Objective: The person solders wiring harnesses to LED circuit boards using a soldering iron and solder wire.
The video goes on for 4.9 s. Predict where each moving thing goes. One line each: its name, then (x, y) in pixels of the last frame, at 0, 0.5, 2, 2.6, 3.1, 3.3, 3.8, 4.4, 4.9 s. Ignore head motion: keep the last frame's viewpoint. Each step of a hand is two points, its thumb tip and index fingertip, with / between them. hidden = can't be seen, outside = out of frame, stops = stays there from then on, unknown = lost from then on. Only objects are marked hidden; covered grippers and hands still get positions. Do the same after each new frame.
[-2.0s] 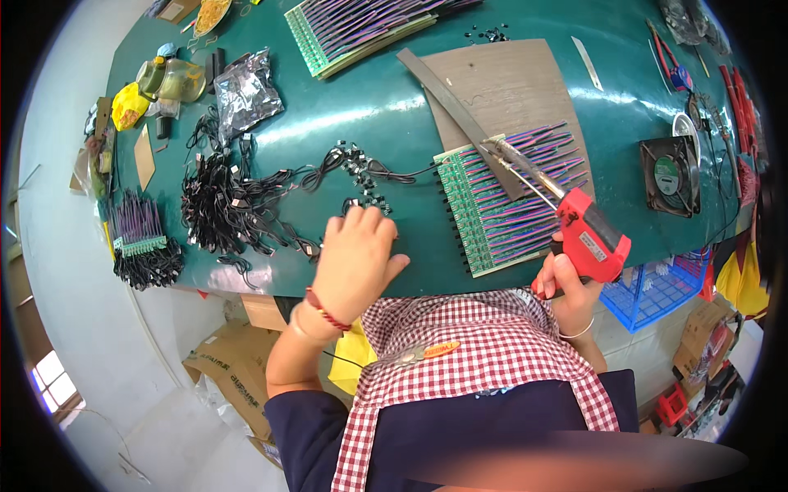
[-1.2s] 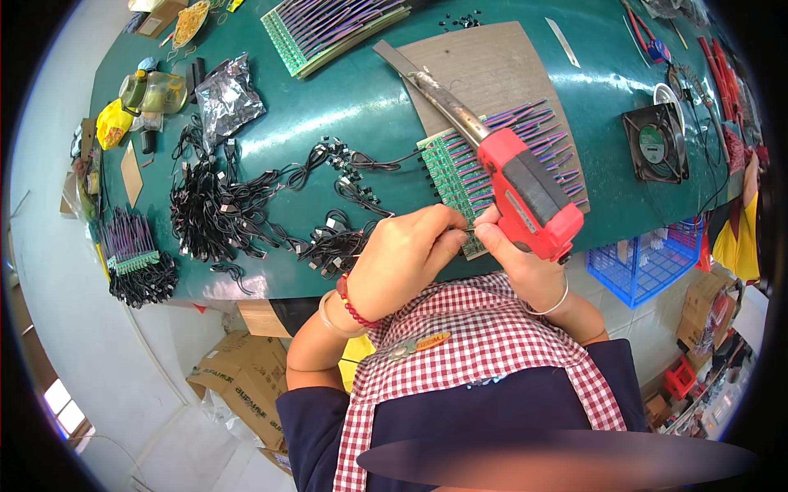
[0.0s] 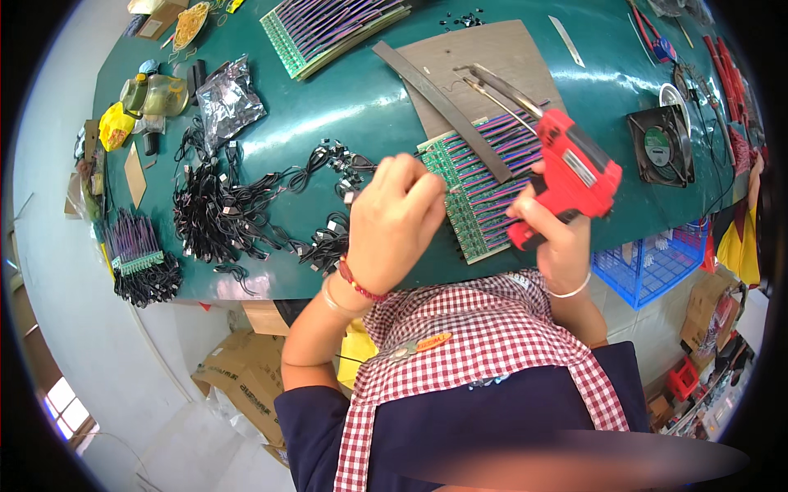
red soldering gun: (569, 166) (559, 213) hidden (553, 224) (553, 227) (556, 227) (579, 220) (563, 198) (565, 190)
black bundled USB cable: (352, 192) (340, 156) (343, 143) (346, 149) (347, 149) (347, 149) (374, 160) stops
black bundled USB cable: hidden hidden hidden hidden hidden hidden hidden (448, 241) (466, 248)
left hand: (432, 195)/(434, 192) (417, 154)/(416, 153) stops
right hand: (526, 203)/(536, 169) (533, 244)/(535, 237) unknown

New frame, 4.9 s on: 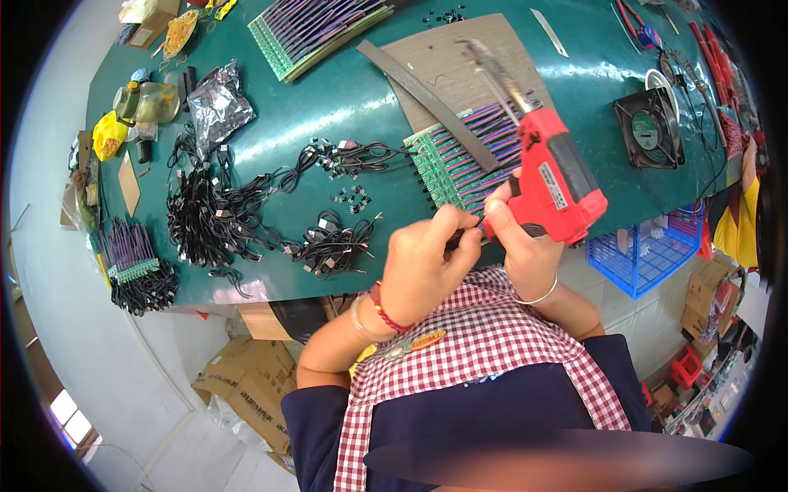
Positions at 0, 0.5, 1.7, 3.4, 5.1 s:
red soldering gun: (552, 175) (530, 173) (544, 169) (548, 216) (542, 225)
black bundled USB cable: (456, 237) (437, 229) (415, 200) (416, 154) (426, 162)
left hand: (470, 234)/(464, 226) (458, 221)/(461, 230) (431, 186)/(427, 184) (415, 159)/(409, 163) (416, 161)/(410, 158)
right hand: (487, 213)/(500, 178) (488, 221)/(494, 180) (510, 204)/(510, 190) (523, 251)/(525, 237) (521, 252)/(524, 246)

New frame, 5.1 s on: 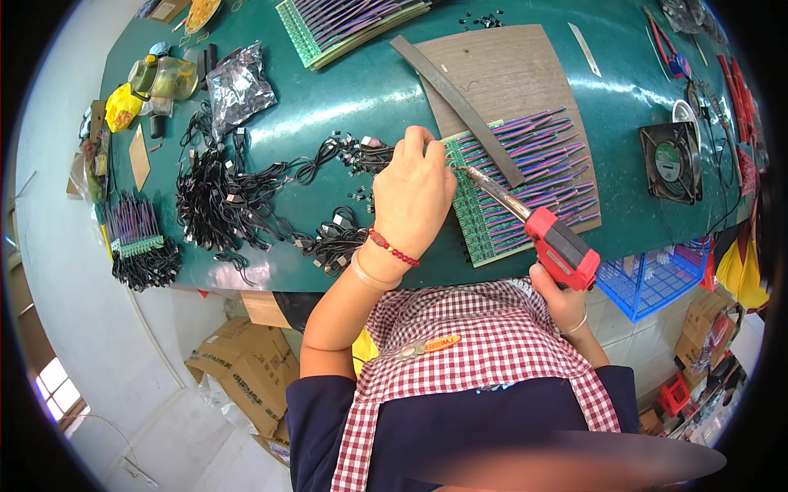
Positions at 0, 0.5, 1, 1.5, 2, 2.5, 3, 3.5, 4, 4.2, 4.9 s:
red soldering gun: (557, 244) (574, 241) (586, 236) (597, 226) (562, 199) (576, 175) (550, 202) (599, 201) (565, 241) (565, 243) (570, 250)
black bundled USB cable: (451, 169) (449, 167) (404, 185) (404, 185) (404, 185) (404, 185) (404, 185) hidden hidden hidden hidden
black bundled USB cable: hidden hidden hidden (405, 209) (466, 240) (444, 238) (454, 238) (437, 167) (447, 171) stops
left hand: (439, 166)/(435, 162) (439, 167)/(436, 163) (415, 213)/(414, 183) (400, 218)/(397, 213) (478, 239)/(470, 231) (471, 228)/(462, 230) (484, 235)/(481, 232) (450, 193)/(448, 190) (437, 178)/(435, 175) stops
right hand: (533, 268)/(537, 262) (546, 267)/(552, 244) (551, 262)/(557, 233) (557, 253)/(559, 220) (512, 237)/(524, 196) (524, 215)/(535, 182) (508, 232)/(517, 203) (561, 229)/(565, 199) (542, 269)/(543, 255) (538, 272)/(540, 258) (543, 276)/(546, 251)

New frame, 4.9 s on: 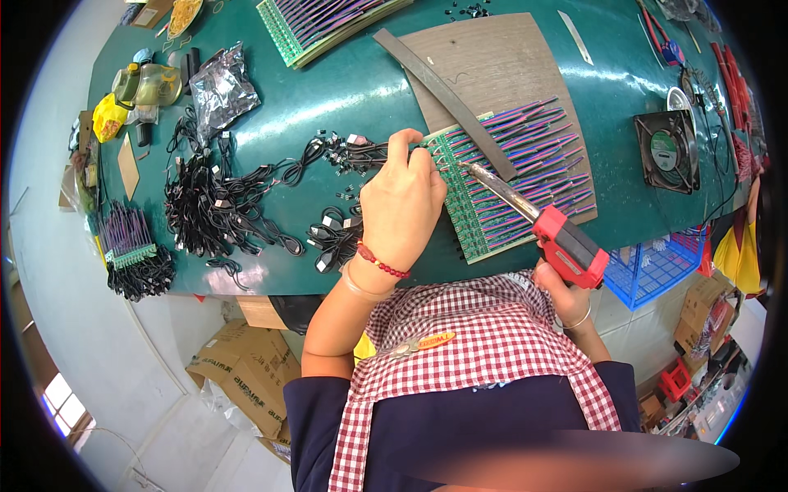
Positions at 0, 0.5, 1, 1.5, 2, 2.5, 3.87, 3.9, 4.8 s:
red soldering gun: (565, 242) (559, 247) (551, 253) (551, 254) (558, 253) (566, 248) (559, 246) (557, 246) (583, 238)
black bundled USB cable: (437, 167) (352, 208) (350, 204) (351, 203) (350, 203) (350, 198) (356, 202) stops
left hand: (428, 173)/(424, 172) (428, 174)/(425, 172) (431, 172)/(428, 164) (431, 173)/(429, 164) (430, 173)/(427, 166) (436, 168)/(432, 166) (436, 165)/(432, 166) (436, 165)/(433, 165) (445, 158)/(439, 161)
right hand: (538, 270)/(542, 245) (534, 274)/(536, 252) (529, 276)/(530, 261) (526, 280)/(528, 264) (532, 277)/(533, 263) (534, 274)/(535, 268) (535, 271)/(538, 247) (534, 271)/(537, 248) (555, 259)/(555, 236)

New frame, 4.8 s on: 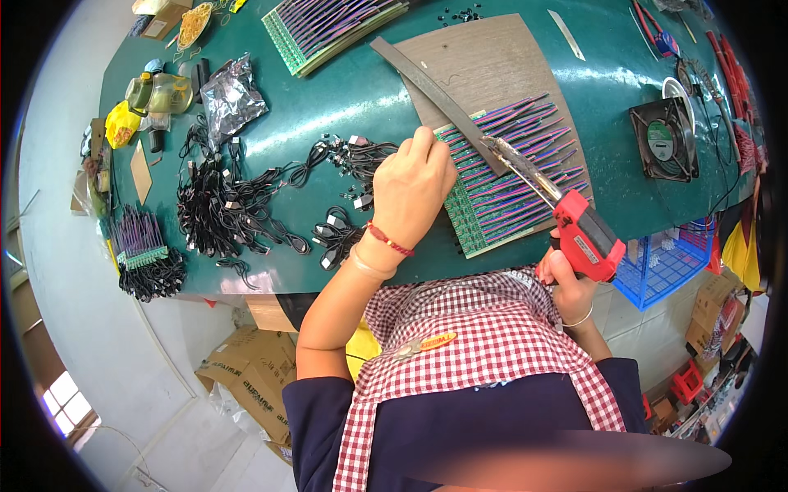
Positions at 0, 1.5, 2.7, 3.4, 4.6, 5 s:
red soldering gun: (582, 231) (557, 244) (580, 232) (586, 225) (575, 212) (562, 234)
black bundled USB cable: (363, 198) (360, 198) (417, 181) (426, 186) (361, 200) (359, 199)
left hand: (444, 157)/(438, 160) (435, 170)/(428, 171) (419, 191)/(415, 176) (422, 194)/(419, 188) (435, 182)/(432, 179) (432, 180)/(427, 179)
right hand: (555, 253)/(555, 230) (531, 270)/(532, 247) (549, 254)/(551, 228) (547, 249)/(548, 220) (546, 240)/(547, 215) (540, 262)/(540, 241)

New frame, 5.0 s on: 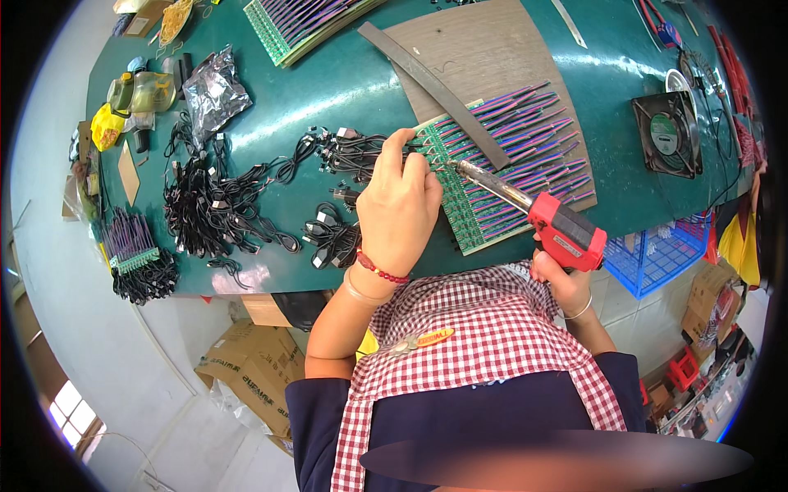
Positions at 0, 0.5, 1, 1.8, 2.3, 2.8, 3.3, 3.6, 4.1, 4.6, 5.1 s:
red soldering gun: (561, 228) (557, 238) (566, 239) (561, 243) (558, 246) (581, 239) (580, 241) (564, 243) (564, 246) (585, 240) (582, 243)
black bundled USB cable: (348, 196) (349, 196) (348, 195) (347, 192) (360, 165) (367, 154) (364, 161) stops
left hand: (425, 174)/(420, 173) (425, 173)/(419, 174) (425, 173)/(419, 174) (429, 169)/(423, 170) (430, 169)/(427, 167) (442, 166)/(438, 162) (432, 168)/(431, 163) (430, 170)/(425, 166) (434, 170)/(432, 166) (441, 168)/(439, 164) (435, 165)/(432, 158)
right hand: (538, 257)/(539, 234) (531, 265)/(533, 246) (536, 267)/(539, 250) (534, 271)/(536, 253) (531, 272)/(532, 263) (548, 261)/(553, 245) (548, 262)/(552, 243) (538, 266)/(540, 254) (534, 269)/(536, 259) (551, 259)/(554, 244) (549, 262)/(553, 247)

